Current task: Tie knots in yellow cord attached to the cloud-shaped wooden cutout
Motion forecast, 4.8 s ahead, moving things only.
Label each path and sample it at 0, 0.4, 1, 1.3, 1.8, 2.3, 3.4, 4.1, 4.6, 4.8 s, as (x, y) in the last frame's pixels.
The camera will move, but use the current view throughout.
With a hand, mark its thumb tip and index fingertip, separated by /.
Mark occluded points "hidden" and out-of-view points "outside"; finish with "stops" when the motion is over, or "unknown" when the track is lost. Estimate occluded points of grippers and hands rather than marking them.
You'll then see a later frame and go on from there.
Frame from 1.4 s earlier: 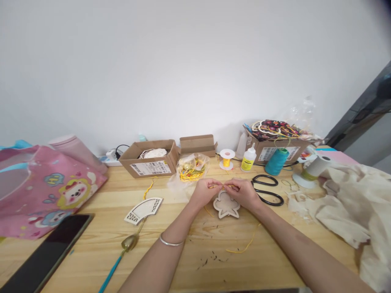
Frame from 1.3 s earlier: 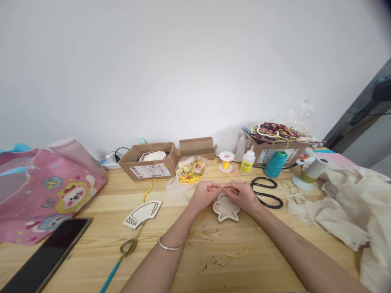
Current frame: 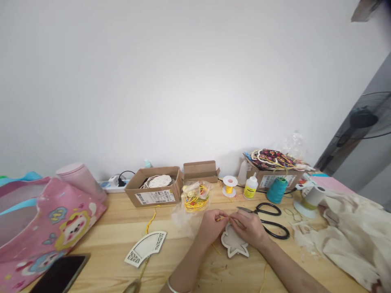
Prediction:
right hand: (233, 219)/(230, 219) (233, 218)/(230, 218) (234, 220)/(231, 221) (235, 220)/(233, 222) (235, 221)/(233, 223) (235, 219)/(234, 223) (237, 215)/(236, 219) (237, 217)/(235, 220) (247, 207)/(243, 203) (236, 219)/(235, 220)

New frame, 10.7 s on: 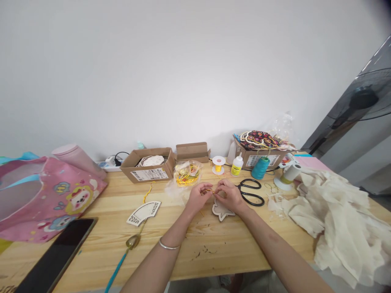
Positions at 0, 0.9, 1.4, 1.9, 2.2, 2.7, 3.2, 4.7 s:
cloud-shaped wooden cutout: (222, 210) (222, 208) (222, 208) (222, 207) (222, 208) (222, 207) (214, 209) (215, 208)
right hand: (216, 194)/(216, 194) (221, 189)/(221, 188) (215, 192)/(214, 194) (218, 189)/(217, 192) (218, 189)/(217, 192) (222, 187)/(221, 191) (219, 190)/(219, 194) (218, 190)/(218, 192)

